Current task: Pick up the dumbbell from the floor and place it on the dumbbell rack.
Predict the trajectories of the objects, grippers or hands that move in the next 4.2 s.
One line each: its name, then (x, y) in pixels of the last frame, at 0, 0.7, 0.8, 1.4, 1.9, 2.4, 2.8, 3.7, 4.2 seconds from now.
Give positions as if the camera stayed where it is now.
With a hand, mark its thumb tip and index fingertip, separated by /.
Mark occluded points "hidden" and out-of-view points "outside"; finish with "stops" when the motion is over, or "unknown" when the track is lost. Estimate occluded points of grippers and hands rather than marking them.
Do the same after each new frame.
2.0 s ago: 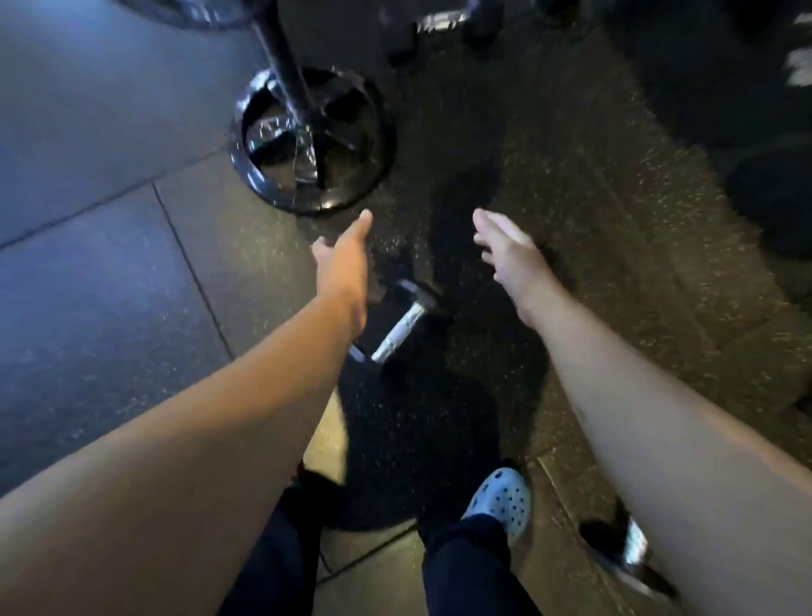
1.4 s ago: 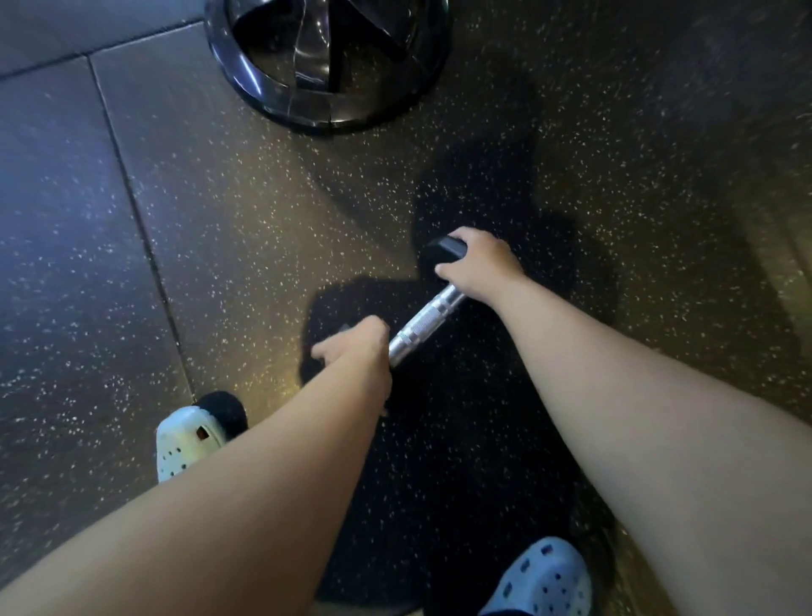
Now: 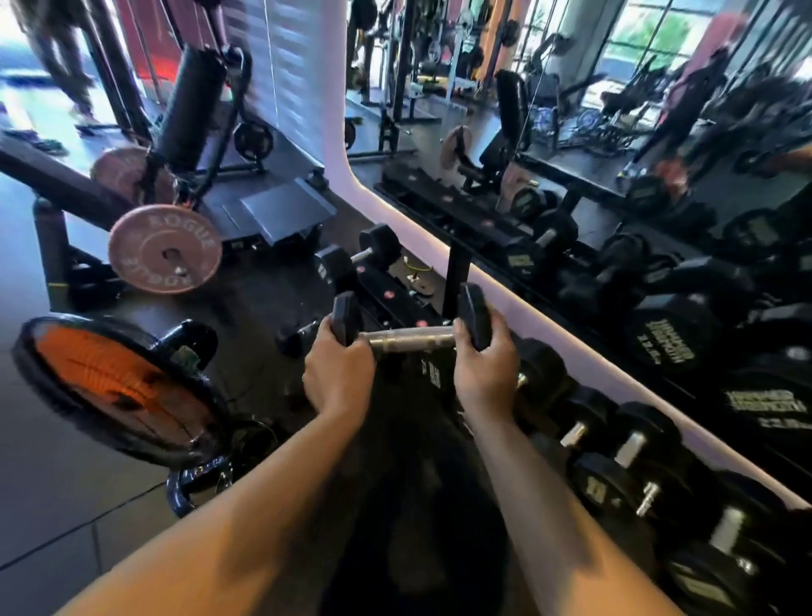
small black dumbbell with chrome handle: (409, 339) (398, 181) (405, 169) (421, 129) (435, 118) (431, 138) (415, 150) (414, 159) (423, 142)
left hand: (356, 334)/(350, 317) (366, 182)/(361, 168) (374, 174)/(369, 160) (398, 140)/(390, 131) (416, 130)/(407, 121) (415, 147)/(404, 142) (402, 160)/(391, 157) (406, 166)/(393, 165) (431, 137)/(417, 135)
right hand: (459, 319)/(474, 299) (441, 180)/(457, 173) (443, 171)/(458, 164) (445, 132)/(450, 128) (457, 121)/(462, 114) (447, 139)/(450, 134) (428, 149)/(430, 143) (426, 158)/(429, 160) (455, 138)/(455, 138)

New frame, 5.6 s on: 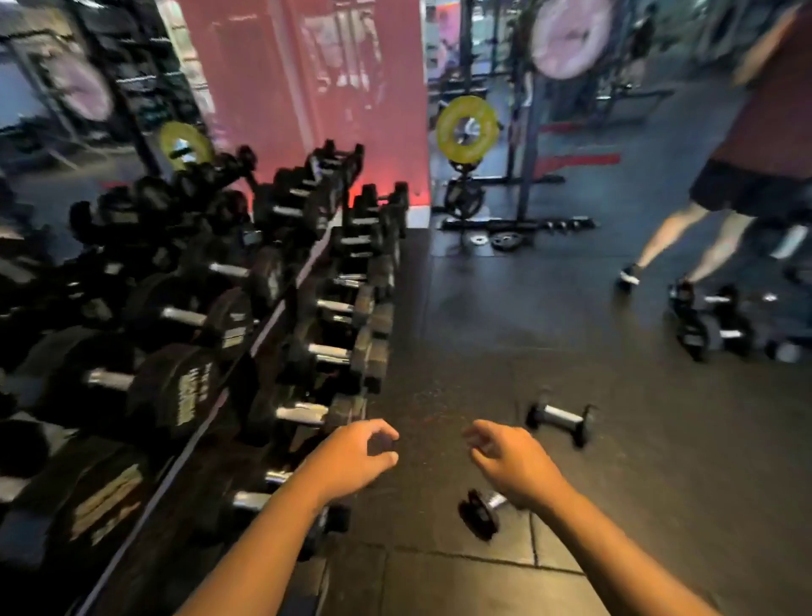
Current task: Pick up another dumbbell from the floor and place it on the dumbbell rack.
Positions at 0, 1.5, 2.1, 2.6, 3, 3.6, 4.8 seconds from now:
small black dumbbell with chrome handle: (497, 500) (497, 500) (501, 495) (488, 428) (482, 347) (396, 329) hidden
left hand: (397, 459)/(400, 443) (489, 471)/(467, 462) (483, 497)/(466, 496) (470, 431)/(451, 427) (457, 351)/(433, 344) (366, 352)/(335, 343) unknown
right hand: (469, 450)/(464, 440) (513, 459)/(509, 447) (509, 471)/(510, 465) (503, 408)/(503, 399) (502, 327)/(504, 310) (414, 302)/(411, 275) unknown

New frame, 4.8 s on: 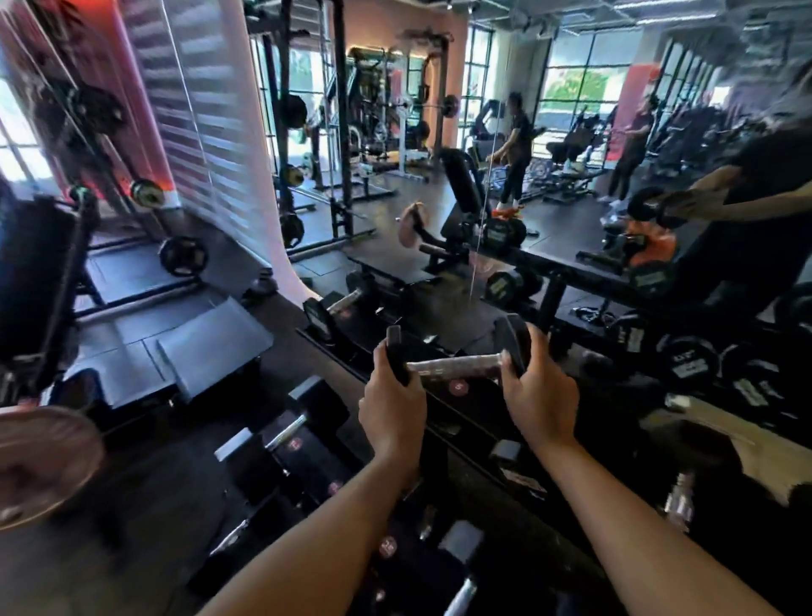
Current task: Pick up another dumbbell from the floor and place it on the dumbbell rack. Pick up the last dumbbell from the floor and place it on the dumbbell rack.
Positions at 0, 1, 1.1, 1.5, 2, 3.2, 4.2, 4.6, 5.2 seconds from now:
small black dumbbell with chrome handle: (454, 367) (384, 306) (385, 309) (389, 321) (393, 323) (399, 307) hidden hidden hidden
left hand: (409, 369)/(389, 341) (367, 321)/(347, 313) (369, 325)/(349, 318) (379, 338)/(358, 334) (386, 341)/(363, 337) (409, 301)/(383, 295) outside unknown
right hand: (503, 357)/(529, 327) (406, 291)/(410, 274) (407, 294)/(409, 277) (408, 310)/(410, 294) (411, 311)/(414, 298) (446, 295)/(452, 289) outside unknown

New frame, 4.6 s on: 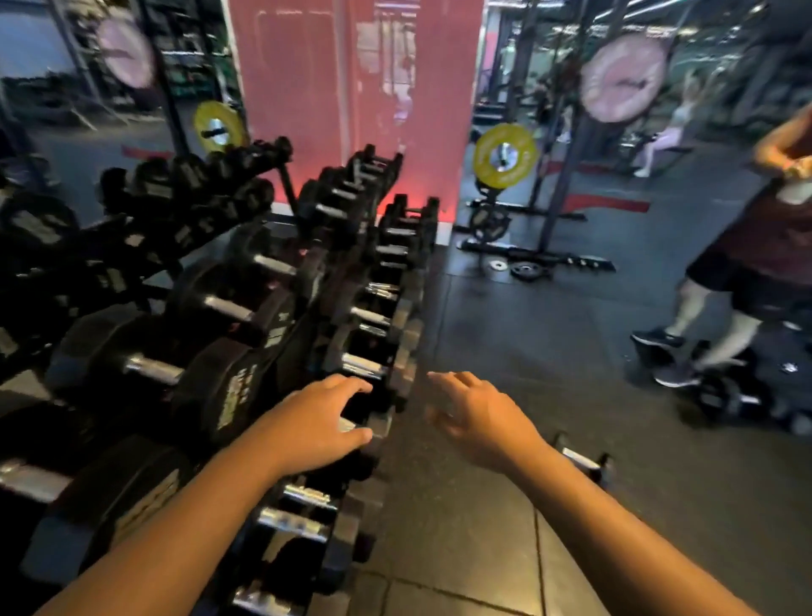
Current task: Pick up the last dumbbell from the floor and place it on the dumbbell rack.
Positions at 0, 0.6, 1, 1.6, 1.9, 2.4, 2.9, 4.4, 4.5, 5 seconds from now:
black dumbbell with thicker heads and steel handle: (581, 461) (581, 461) (581, 461) (581, 461) (581, 461) (580, 459) (589, 432) (458, 318) (426, 327) outside
left hand: (374, 431)/(374, 382) (633, 375)/(628, 342) (631, 363)/(627, 340) (601, 377)/(590, 354) (588, 411)/(575, 391) (568, 448)/(559, 427) (573, 419)/(567, 403) (436, 323)/(404, 296) (392, 342)/(353, 313) outside
right hand: (426, 410)/(426, 373) (674, 379)/(681, 360) (693, 389)/(704, 383) (653, 405)/(661, 403) (625, 431)/(633, 430) (599, 457)/(610, 450) (612, 429)/(618, 419) (485, 295)/(476, 256) (446, 304)/(434, 262) (28, 497)/outside

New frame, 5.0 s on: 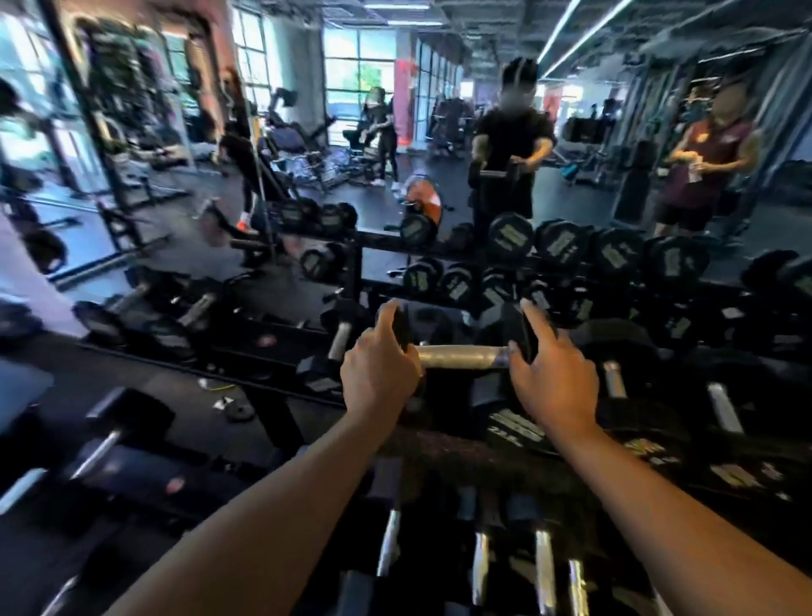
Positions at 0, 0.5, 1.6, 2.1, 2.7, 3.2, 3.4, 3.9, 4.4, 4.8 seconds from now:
black dumbbell with thicker heads and steel handle: (462, 357) (303, 273) (262, 324) stops
left hand: (411, 345)/(395, 301) (263, 275)/(239, 247) (246, 337)/(215, 331) (250, 333)/(217, 331) (221, 306)/(179, 314) (134, 287)/(87, 304) (109, 291)/(58, 307) (104, 310)/(79, 302) (108, 300)/(61, 311) (148, 308)/(106, 327)
right hand: (509, 344)/(528, 298) (331, 252)/(331, 220) (272, 306)/(259, 287) (272, 305)/(258, 285) (243, 286)/(239, 262) (178, 258)/(175, 238) (147, 260)/(146, 241) (143, 281)/(139, 266) (141, 275)/(143, 259) (178, 275)/(177, 260)

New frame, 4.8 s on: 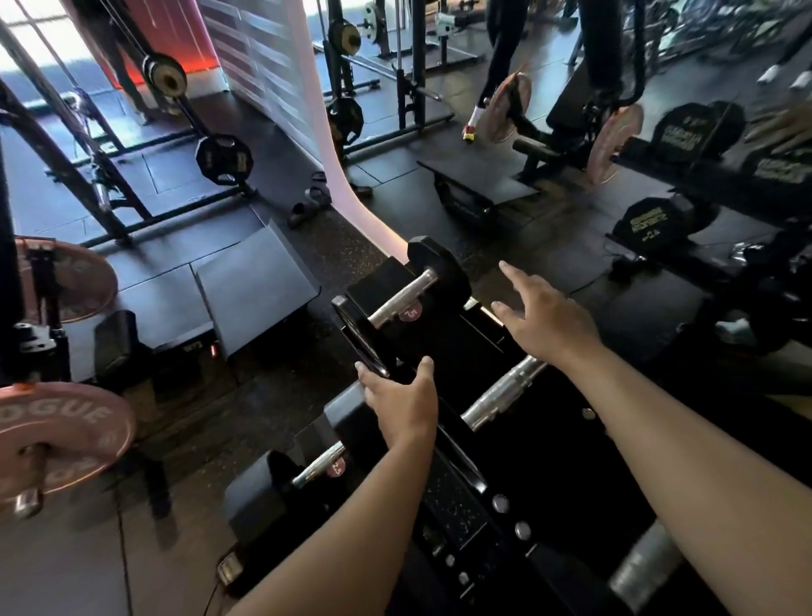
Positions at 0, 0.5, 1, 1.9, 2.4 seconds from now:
black dumbbell with thicker heads and steel handle: (648, 564) (648, 564) (648, 564) (648, 564) (667, 558)
left hand: (427, 358)/(361, 362) (434, 383)/(436, 391) (434, 384)/(442, 395) (465, 427)/(407, 451) (589, 515)/(514, 511)
right hand: (496, 302)/(501, 260) (524, 340)/(527, 308) (525, 345)/(529, 316) (605, 402)/(612, 344) (673, 461)/(672, 413)

